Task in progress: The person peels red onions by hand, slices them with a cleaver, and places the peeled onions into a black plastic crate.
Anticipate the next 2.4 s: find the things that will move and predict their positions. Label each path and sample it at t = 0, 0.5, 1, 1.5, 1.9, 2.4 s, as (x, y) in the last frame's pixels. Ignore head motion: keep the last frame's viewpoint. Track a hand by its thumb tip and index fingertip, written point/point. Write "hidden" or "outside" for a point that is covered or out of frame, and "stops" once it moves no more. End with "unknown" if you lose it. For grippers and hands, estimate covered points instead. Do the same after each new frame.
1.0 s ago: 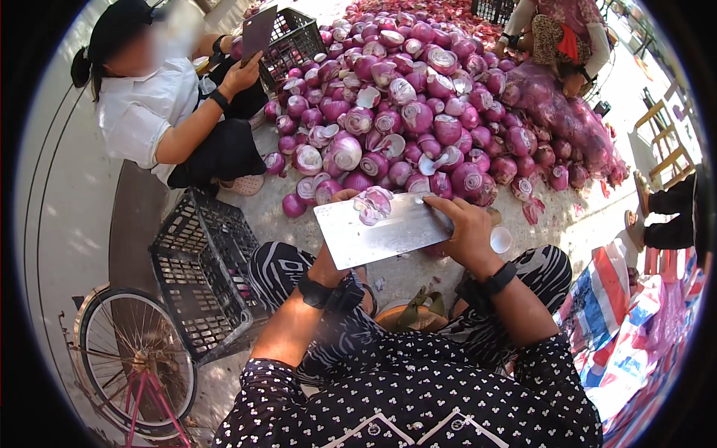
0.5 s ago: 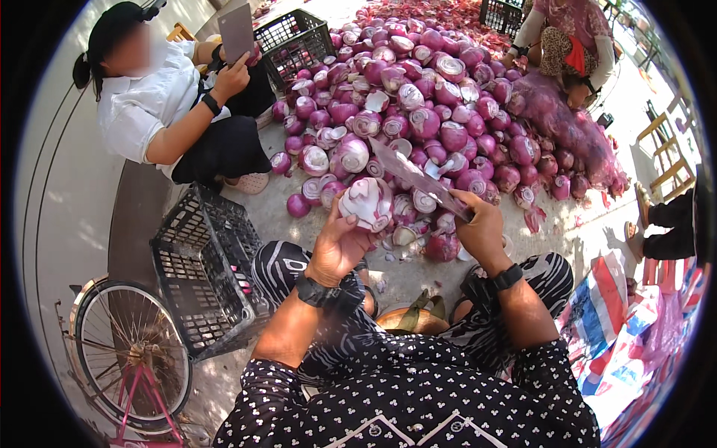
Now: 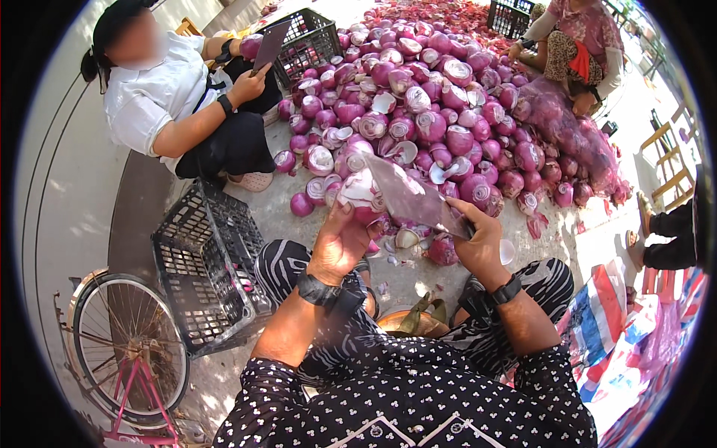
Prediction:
steel cleaver: (414, 198) (384, 261) (411, 181) (434, 155) (426, 145) (469, 135)
peeled red onion: (364, 195) (380, 207) (380, 221) (187, 238) hidden hidden
left hand: (340, 203)/(358, 181) (391, 220)/(366, 188) (374, 241)/(373, 190) (201, 243)/(175, 227) (281, 155)/(274, 134) (451, 257)/(448, 241)
right hand: (451, 234)/(451, 202) (439, 256)/(432, 219) (458, 222)/(454, 194) (449, 217)/(444, 199) (451, 211)/(449, 184) (488, 221)/(497, 190)

